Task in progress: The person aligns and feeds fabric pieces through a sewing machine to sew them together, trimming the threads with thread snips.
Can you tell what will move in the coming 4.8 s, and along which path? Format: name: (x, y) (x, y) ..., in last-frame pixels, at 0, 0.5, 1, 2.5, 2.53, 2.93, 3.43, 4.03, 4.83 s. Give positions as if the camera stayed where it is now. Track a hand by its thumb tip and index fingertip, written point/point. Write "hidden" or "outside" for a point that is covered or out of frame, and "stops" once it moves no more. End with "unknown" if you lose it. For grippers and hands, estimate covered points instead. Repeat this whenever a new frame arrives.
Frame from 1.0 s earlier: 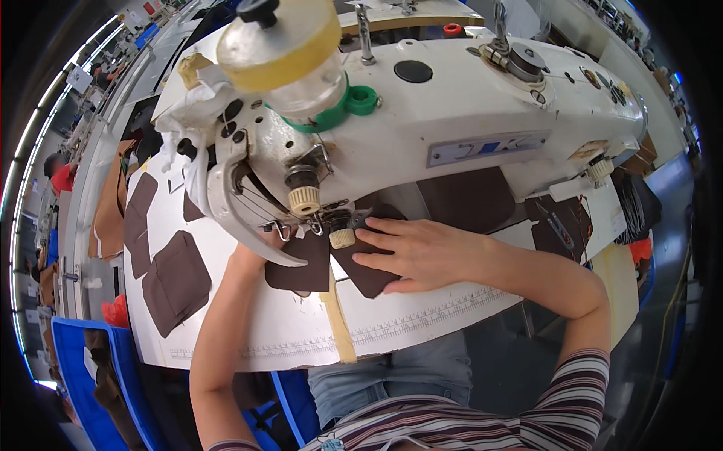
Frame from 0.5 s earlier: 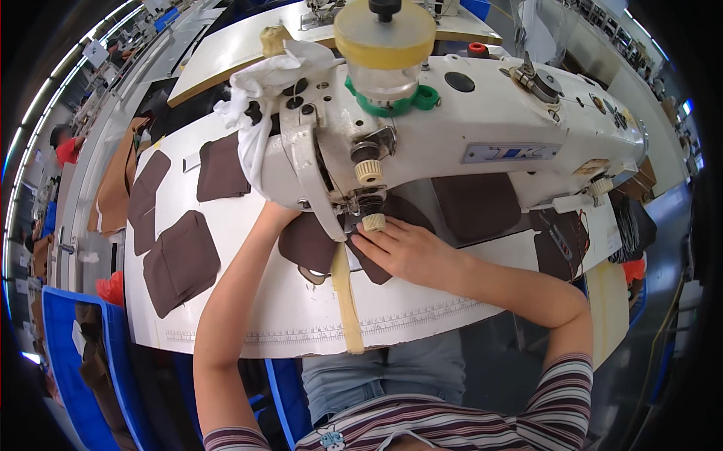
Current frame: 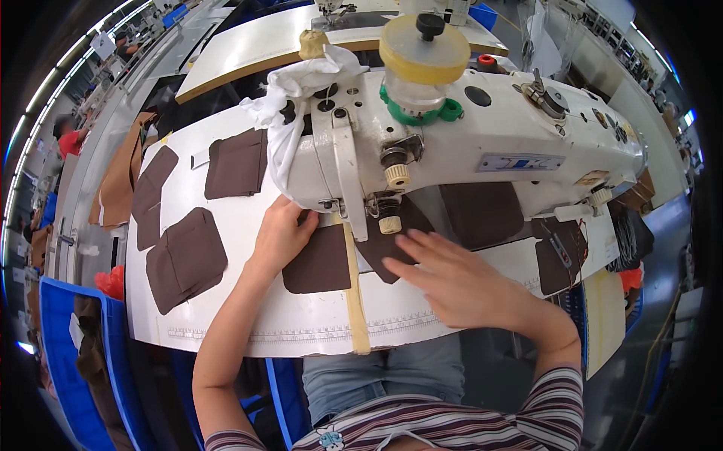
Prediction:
metal thread snips: (559, 248) (557, 236) (503, 268) (530, 241) (542, 246) (551, 280) stops
brown fabric piece: (316, 259) (316, 259) (316, 259) (316, 259) (316, 259) (316, 259) (316, 259) (305, 235) (308, 235)
brown fabric piece: (392, 242) (392, 242) (392, 242) (392, 242) (392, 242) (385, 238) (377, 236) (385, 233) (392, 238)
left hand: (312, 215)/(313, 206) (319, 209)/(317, 203) (319, 212)/(314, 212) (320, 192)/(322, 175) (325, 189)/(329, 171) (329, 266)/(335, 255) outside/(407, 449) (311, 280)/(328, 245) (317, 262)/(326, 238)
right hand: (426, 281)/(409, 250) (562, 248)/(569, 248) (519, 292)/(508, 263) (506, 247)/(518, 247) (525, 251)/(536, 251) (431, 265)/(403, 244) (399, 257)/(372, 238) (395, 249)/(376, 229) (375, 248)/(370, 241)

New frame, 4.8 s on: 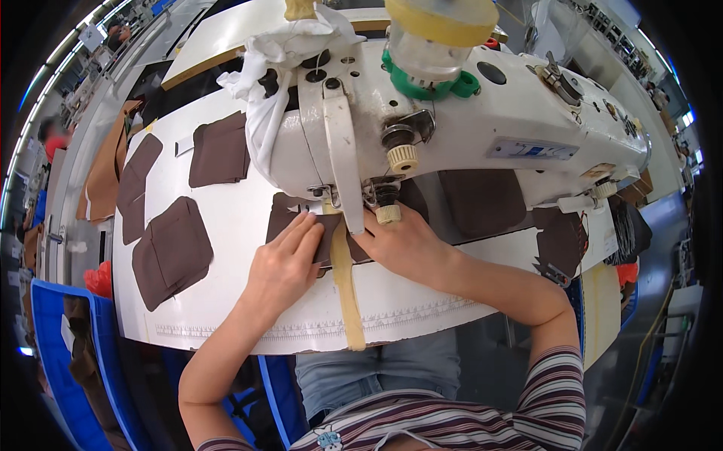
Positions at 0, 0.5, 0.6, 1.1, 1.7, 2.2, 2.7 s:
left hand: (308, 252)/(318, 226) (325, 250)/(340, 220) (329, 244)/(339, 219) (334, 242)/(340, 221) (333, 248)/(341, 224) (343, 262)/(346, 252) (344, 260)/(343, 255)
right hand: (370, 237)/(365, 229) (375, 239)/(374, 235) (376, 241)/(373, 236) (376, 242)/(371, 232) (374, 245)/(362, 233) (375, 265)/(373, 260) (373, 263)/(369, 259)

